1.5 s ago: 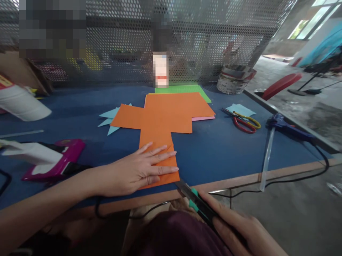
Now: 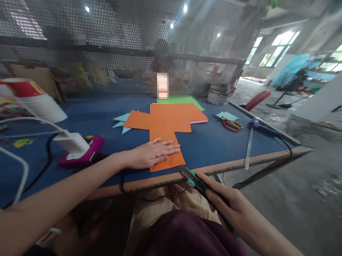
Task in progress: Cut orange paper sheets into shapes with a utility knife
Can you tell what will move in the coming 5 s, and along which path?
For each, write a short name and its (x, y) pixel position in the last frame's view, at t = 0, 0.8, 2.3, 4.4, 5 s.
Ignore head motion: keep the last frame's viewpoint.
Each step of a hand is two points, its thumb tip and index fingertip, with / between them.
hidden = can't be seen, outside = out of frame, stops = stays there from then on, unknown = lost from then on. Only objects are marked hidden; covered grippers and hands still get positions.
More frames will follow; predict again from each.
black and green utility knife: (200, 186) (199, 188) (217, 192) hidden (191, 202)
folded orange paper sheet: (165, 151) (165, 150) (169, 152) (158, 152) (157, 152)
left hand: (171, 158)/(182, 150) (171, 164)/(182, 152) (172, 158)/(168, 158) (169, 145)/(162, 128) (169, 152)/(173, 146)
right hand: (206, 190)/(196, 170) (203, 188)/(192, 172) (221, 193)/(208, 171) unknown

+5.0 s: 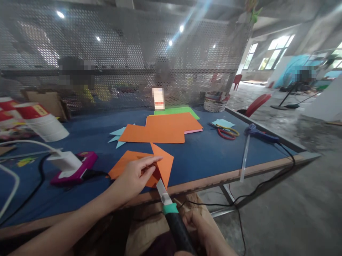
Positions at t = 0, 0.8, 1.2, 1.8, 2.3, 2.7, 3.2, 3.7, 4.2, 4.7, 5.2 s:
black and green utility knife: (175, 222) (178, 217) (177, 215) (176, 212) (182, 209) (183, 211) (180, 211) (178, 212) (181, 210) (182, 210) (177, 219)
folded orange paper sheet: (145, 166) (142, 167) (142, 168) (141, 168) (142, 168) (141, 168) (143, 169) (143, 169) (143, 170) (143, 169) (142, 174)
left hand: (156, 165)/(162, 158) (159, 172)/(163, 170) (159, 177)/(170, 162) (160, 178)/(170, 162) (161, 178)/(170, 163) (170, 172)/(167, 153) (165, 175)/(169, 157) (168, 179)/(172, 160) (167, 179)/(172, 160) (169, 172)/(172, 157) (166, 178)/(175, 163)
right hand: (173, 253)/(183, 232) (176, 244)/(170, 226) unknown

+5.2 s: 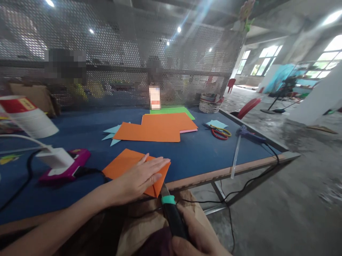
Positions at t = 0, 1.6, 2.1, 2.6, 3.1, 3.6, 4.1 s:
black and green utility knife: (173, 213) hidden (178, 200) (183, 199) (188, 195) (201, 148) (191, 144)

